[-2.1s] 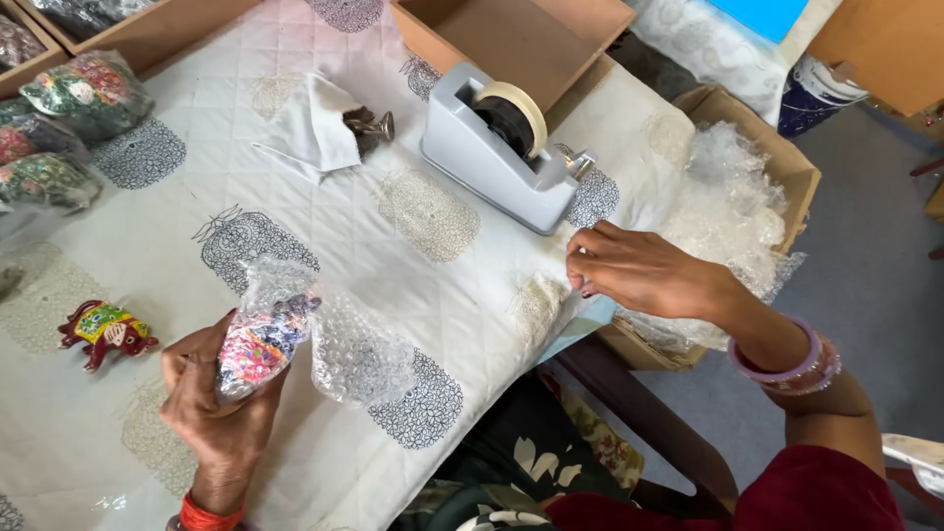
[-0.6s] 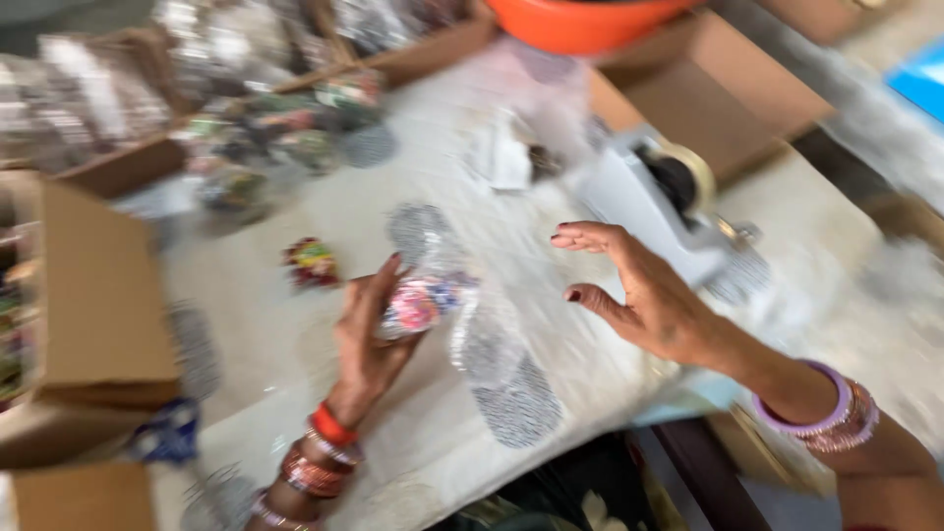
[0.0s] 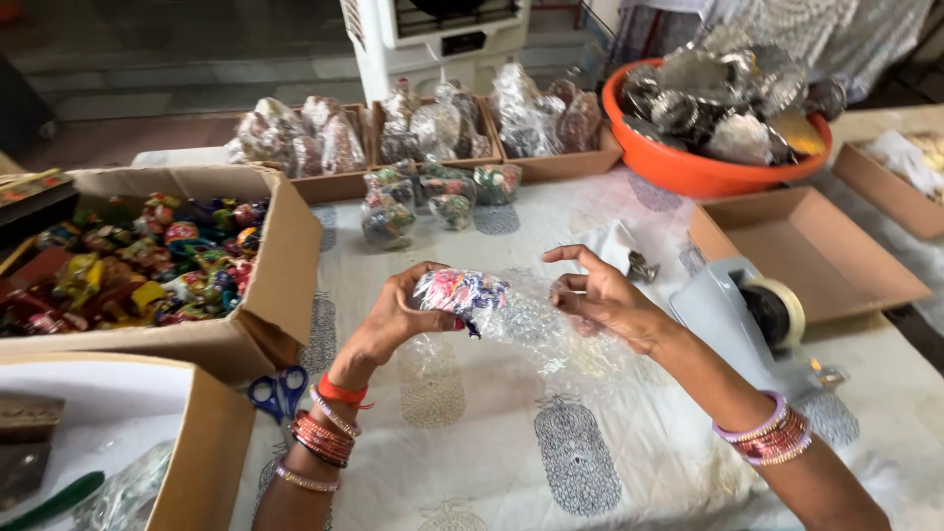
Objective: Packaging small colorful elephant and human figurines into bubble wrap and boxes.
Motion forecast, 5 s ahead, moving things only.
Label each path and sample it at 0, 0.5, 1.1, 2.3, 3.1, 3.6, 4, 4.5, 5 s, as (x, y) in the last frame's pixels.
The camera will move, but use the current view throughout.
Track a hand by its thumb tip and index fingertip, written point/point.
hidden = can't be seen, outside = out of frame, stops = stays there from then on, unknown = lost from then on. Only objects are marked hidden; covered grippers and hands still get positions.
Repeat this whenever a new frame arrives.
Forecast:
pink and blue elephant figurine in bubble wrap: (465, 294) (450, 270) (424, 276) (442, 291) (434, 284) (426, 276) (420, 254) (445, 245) (442, 256)
left hand: (460, 328)/(456, 285) (449, 295)/(453, 272) (418, 296)/(443, 260) (443, 322)/(440, 256) (456, 312)/(437, 255) (450, 303)/(449, 284) (447, 285)/(431, 261) (424, 301)/(431, 242) (448, 286)/(414, 255)
right hand: (555, 301)/(544, 263) (495, 289)/(498, 232) (449, 302)/(506, 214) (466, 302)/(468, 275) (472, 283)/(482, 271) (472, 321)/(462, 300) (452, 346)/(450, 273) (459, 316)/(475, 229) (449, 329)/(469, 236)

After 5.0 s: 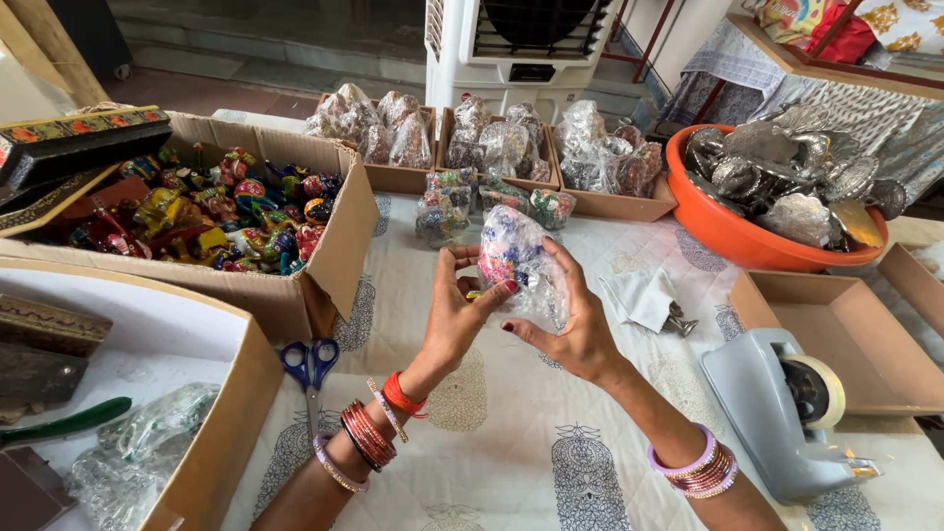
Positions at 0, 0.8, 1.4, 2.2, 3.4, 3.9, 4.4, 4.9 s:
pink and blue elephant figurine in bubble wrap: (515, 255) (514, 264) (503, 282) (493, 277) (504, 279) (504, 278) (495, 289) (499, 283)
left hand: (513, 286)/(484, 251) (488, 260)/(486, 236) (494, 275)/(482, 253) (482, 268)/(473, 245) (471, 254)/(488, 250) (502, 288)/(479, 245) (474, 265)/(512, 267) (502, 295)/(514, 274)
right hand: (510, 326)/(548, 241) (530, 307)/(547, 246) (520, 327)/(526, 273) (515, 317)/(505, 303) (519, 328)/(504, 310) (563, 309)/(541, 252) (535, 325)/(554, 247) (582, 291)/(560, 250)

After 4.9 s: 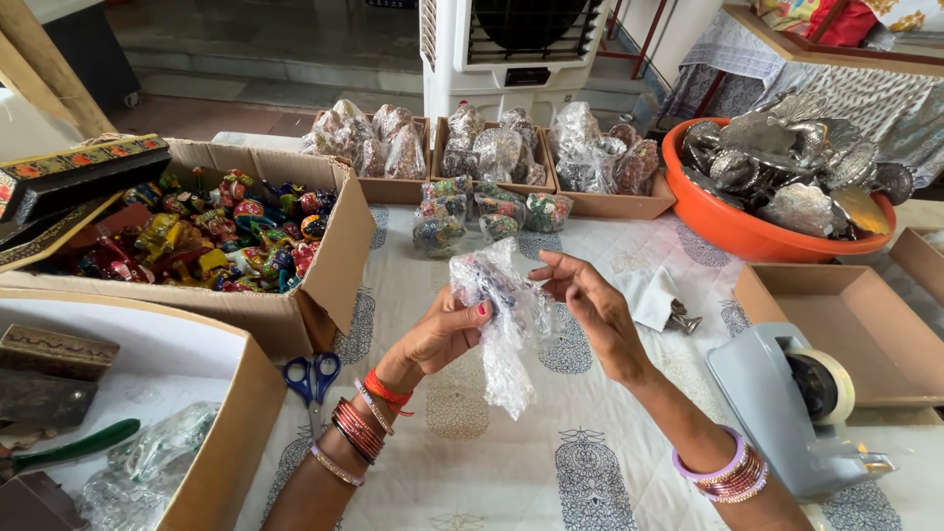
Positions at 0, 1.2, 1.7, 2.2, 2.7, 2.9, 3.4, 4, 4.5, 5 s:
pink and blue elephant figurine in bubble wrap: (488, 292) (484, 312) (469, 300) (485, 297) (490, 292) (491, 290) (489, 282) (492, 288) (492, 291) (504, 303)
left hand: (490, 303)/(504, 281) (476, 326)/(507, 264) (459, 296)/(493, 271) (471, 283)/(492, 284) (479, 284)/(495, 283) (484, 287)/(498, 285) (491, 295)/(481, 270) (492, 294)/(484, 277) (488, 293)/(476, 268) (510, 320)/(503, 288)
right hand: (567, 296)/(543, 256) (532, 319)/(518, 301) (538, 353)/(524, 319) (487, 332)/(527, 261) (525, 305)/(521, 290) (528, 299)/(525, 281) (537, 291)/(547, 271) (570, 284)/(560, 263) (552, 340)/(557, 288) (545, 344)/(530, 320)

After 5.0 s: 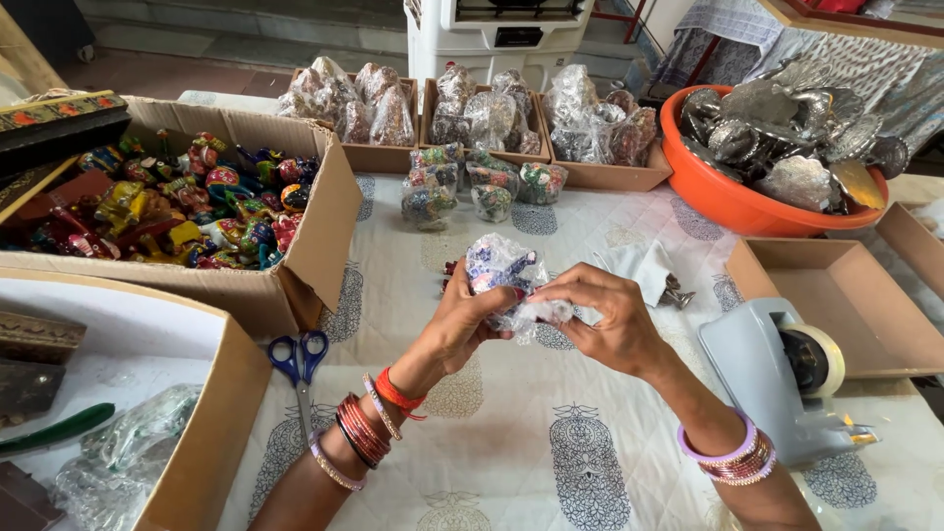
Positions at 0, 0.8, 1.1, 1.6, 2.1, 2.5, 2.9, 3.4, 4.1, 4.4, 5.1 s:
pink and blue elephant figurine in bubble wrap: (504, 276) (522, 293) (525, 297) (505, 287) (508, 281) (486, 270) (495, 272) (493, 275) (519, 290) (518, 296) (545, 309)
left hand: (511, 294)/(502, 260) (529, 341)/(497, 255) (525, 325)/(525, 276) (519, 305)/(474, 248) (534, 321)/(496, 247) (507, 285)/(478, 244) (502, 274)/(482, 247) (511, 281)/(478, 256) (545, 329)/(510, 268) (527, 330)/(510, 268) (551, 342)/(530, 274)
right hand: (547, 319)/(533, 295) (538, 292)/(546, 287) (534, 272)/(542, 284) (522, 301)/(533, 289) (526, 304)/(549, 297) (550, 315)/(533, 280) (512, 337)/(517, 320) (527, 306)/(532, 300) (547, 309)/(556, 280) (577, 312)/(573, 297) (545, 367)/(552, 310)

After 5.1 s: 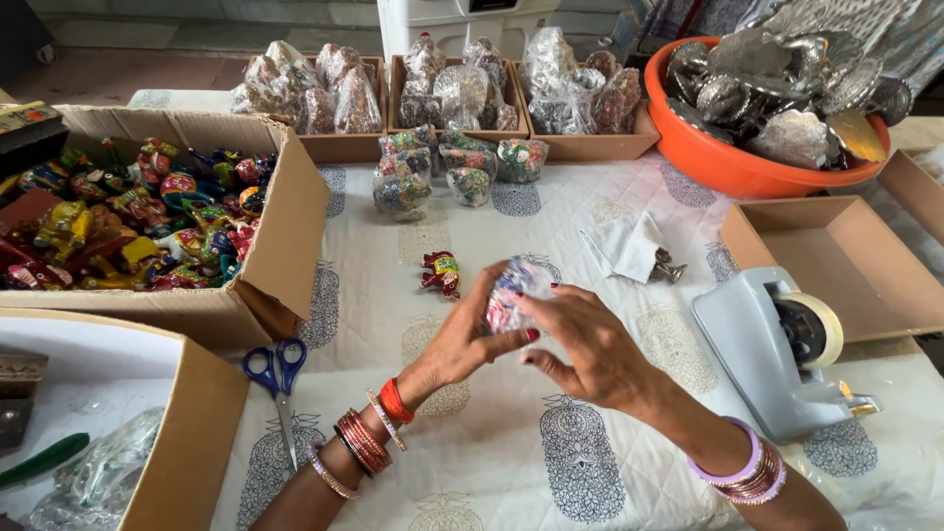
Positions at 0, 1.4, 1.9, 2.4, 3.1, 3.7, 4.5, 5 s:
pink and blue elephant figurine in bubble wrap: (519, 298) (520, 315) (491, 329) (494, 345) (500, 350) (529, 336) (525, 343) (525, 344)
left hand: (529, 331)/(505, 260) (534, 335)/(524, 292) (489, 333)/(487, 307) (495, 345)/(489, 318) (501, 354)/(497, 325) (532, 347)/(515, 302) (540, 357)/(529, 319) (542, 357)/(530, 322)
right hand: (522, 359)/(524, 300) (535, 316)/(532, 295) (718, 397)/(705, 379) (749, 492)/(739, 464) (759, 484)/(749, 475) (602, 423)/(606, 388) (557, 356)/(554, 334) (551, 350)/(553, 328)

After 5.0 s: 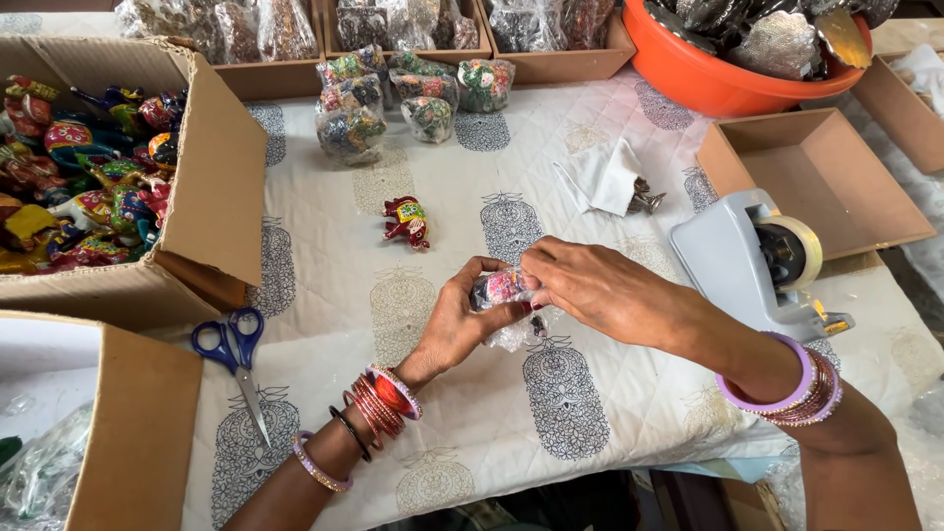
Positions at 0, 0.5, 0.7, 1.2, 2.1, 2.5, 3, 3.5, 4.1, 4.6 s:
pink and blue elephant figurine in bubble wrap: (506, 299) (515, 305) (515, 307) (512, 308) (505, 295) (467, 256) (456, 244) (491, 222) (539, 84) (526, 88)
left hand: (524, 310)/(508, 273) (527, 318)/(516, 277) (534, 322)/(515, 284) (532, 322)/(513, 278) (520, 317)/(494, 269) (478, 267)/(450, 237) (420, 244)/(435, 226) (499, 297)/(472, 229) (430, 237)/(448, 251) (433, 235)/(452, 259)
right hand: (535, 306)/(536, 281) (536, 301)/(542, 282) (535, 306)/(534, 286) (528, 301)/(527, 287) (512, 287)/(491, 231) (512, 251)/(507, 215) (489, 269)/(478, 229) (489, 247)/(498, 198) (553, 107)/(557, 55) (558, 97)/(529, 65)

